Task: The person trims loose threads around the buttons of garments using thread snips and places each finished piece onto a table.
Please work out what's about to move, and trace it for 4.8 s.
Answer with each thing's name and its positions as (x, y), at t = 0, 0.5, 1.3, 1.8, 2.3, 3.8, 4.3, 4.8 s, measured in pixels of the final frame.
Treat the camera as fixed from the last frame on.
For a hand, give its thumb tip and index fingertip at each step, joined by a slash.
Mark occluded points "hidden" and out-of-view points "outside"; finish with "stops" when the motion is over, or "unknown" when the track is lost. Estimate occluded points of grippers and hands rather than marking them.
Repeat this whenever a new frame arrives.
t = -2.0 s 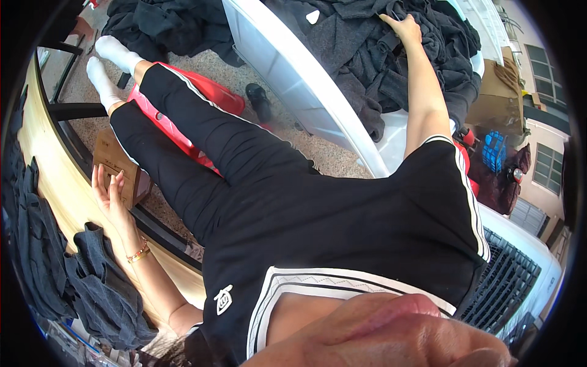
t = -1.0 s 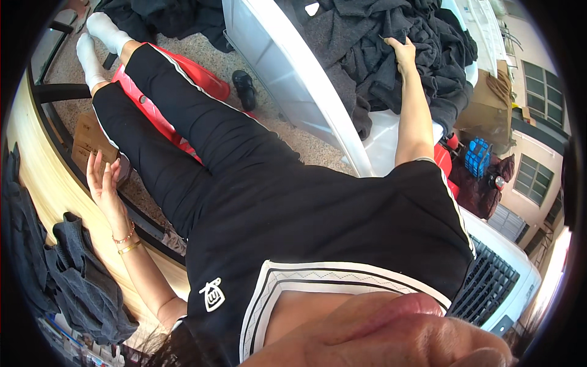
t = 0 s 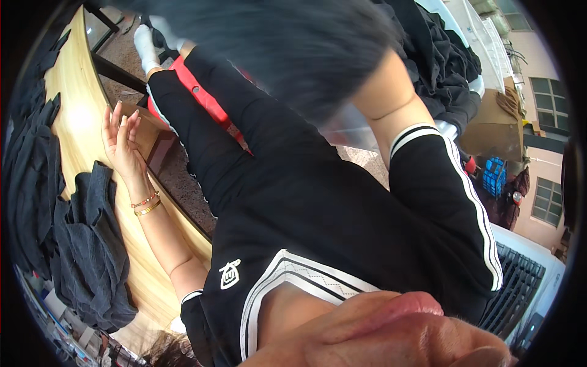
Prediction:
metal thread snips: (262, 27) (93, 105) (409, 47) (431, 89) (419, 68) hidden (240, 56) hidden
dark gray knit cardigan: (293, 46) (269, 56) (275, 44) (275, 44) (275, 44) (275, 44) (275, 44) hidden
dark gray buttoned knit cardigan: hidden hidden (373, 62) (353, 77) (289, 83) hidden (201, 102) (223, 25)
left hand: (122, 121)/(110, 108) (91, 181)/(78, 180) (319, 107)/(322, 62) (279, 81)/(296, 70) (95, 144)/(84, 126) (84, 203)/(72, 170) (167, 289)/(170, 274) (102, 259)/(96, 231)
right hand: outside (84, 147)/(90, 137) (392, 45)/(400, 39) (422, 76)/(420, 82) (412, 66)/(410, 62) unknown

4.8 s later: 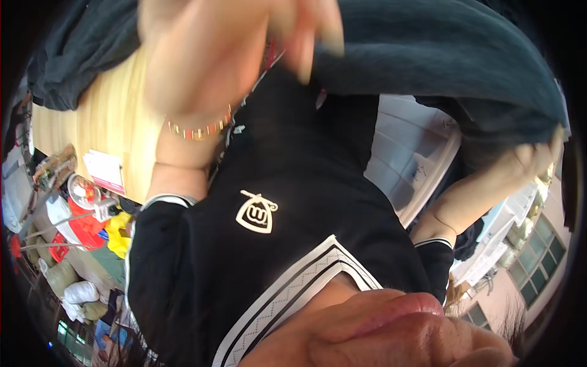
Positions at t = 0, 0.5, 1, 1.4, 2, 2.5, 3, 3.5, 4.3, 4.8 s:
metal thread snips: hidden hidden hidden hidden (395, 76) (360, 106) (354, 96) (424, 104) (409, 84) (408, 80)
dark gray buttoned knit cardigan: (440, 55) (471, 55) (484, 69) (418, 91) (379, 94) (370, 86) (374, 100) (398, 84) (399, 89) (398, 95)
left hand: (215, 26)/outside (328, 37)/outside (337, 60)/(315, 58) (324, 92)/(303, 92) (319, 46)/(316, 40) (286, 43)/(292, 41) (318, 106)/(315, 95) (357, 57)/(366, 63) (364, 63)/(372, 42) (374, 74)/(381, 56)
right hand: (549, 120)/(547, 105) (546, 168)/(548, 163) (553, 183)/(555, 182) (538, 165)/(541, 165) (377, 76)/(374, 59) (360, 105)/(363, 97) (343, 100)/(338, 81) (404, 78)/(407, 67) (391, 80)/(389, 58) (391, 80)/(392, 56)

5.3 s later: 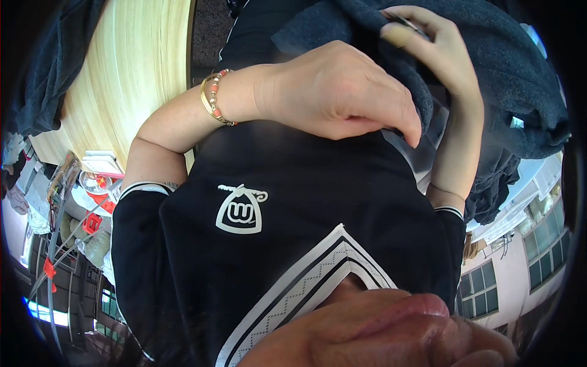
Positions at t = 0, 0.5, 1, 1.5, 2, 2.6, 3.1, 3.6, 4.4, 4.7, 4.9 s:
metal thread snips: (409, 26) (507, 30) (499, 22) (503, 21) (496, 16) (451, 20) (484, 26) (504, 32) hidden hidden hidden
dark gray buttoned knit cardigan: (440, 60) (457, 61) (464, 39) (463, 35) (461, 44) (428, 37) (437, 32) (429, 32) (474, 78) (497, 150) (516, 174)
left hand: (387, 129)/(407, 142) (384, 131)/(398, 134) (402, 25)/(402, 35) (395, 42)/(395, 15) (393, 47)/(404, 9) outside outside/(374, 6) outside/(363, 13) outside (408, 20)/outside outside
right hand: (386, 29)/(386, 18) (492, 27)/(472, 10) (491, 27)/(472, 2) (492, 26)/(478, 4) (490, 24)/(474, 4) (411, 4)/outside (485, 2)/(480, 10) (499, 13)/(495, 18) (544, 138)/(536, 127) (543, 202)/(536, 195) (532, 241)/(525, 237)

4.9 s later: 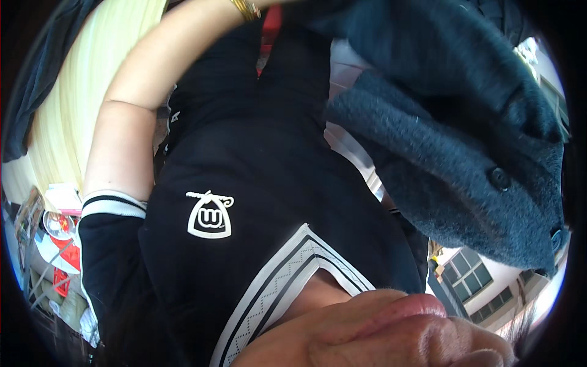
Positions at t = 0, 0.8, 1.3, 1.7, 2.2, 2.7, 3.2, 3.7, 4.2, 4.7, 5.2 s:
metal thread snips: hidden hidden (508, 180) (456, 110) (478, 59) (408, 45) hidden hidden hidden hidden hidden
dark gray knit cardigan: hidden hidden hidden outside outside (371, 20) (381, 75) (354, 51) (390, 97) (356, 110) (339, 70)
dark gray buttoned knit cardigan: (459, 128) (446, 129) (408, 104) (183, 6) hidden hidden hidden hidden hidden hidden hidden
left hand: outside (418, 8)/(427, 25) (436, 75)/(425, 48) unknown
right hand: (487, 143)/(478, 140) (490, 209)/(482, 210) (480, 215)/(479, 202) (451, 145)/(427, 90) (478, 64)/(467, 37) (402, 48)/(412, 42) (463, 191)/(461, 191) (446, 153)/(441, 137) unknown

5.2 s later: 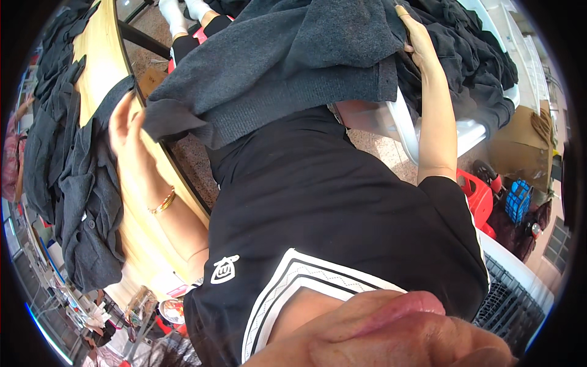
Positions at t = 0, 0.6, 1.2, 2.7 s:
metal thread snips: hidden (235, 65) (229, 49) outside
dark gray knit cardigan: (293, 64) (260, 90) (245, 89) (234, 51)
left hand: (139, 111)/(127, 94) (195, 60)/(218, 45) (199, 64)/(209, 54) (185, 52)/(196, 47)
right hand: (398, 15)/(394, 24) (227, 82)/(231, 65) (223, 63)/(210, 58) outside

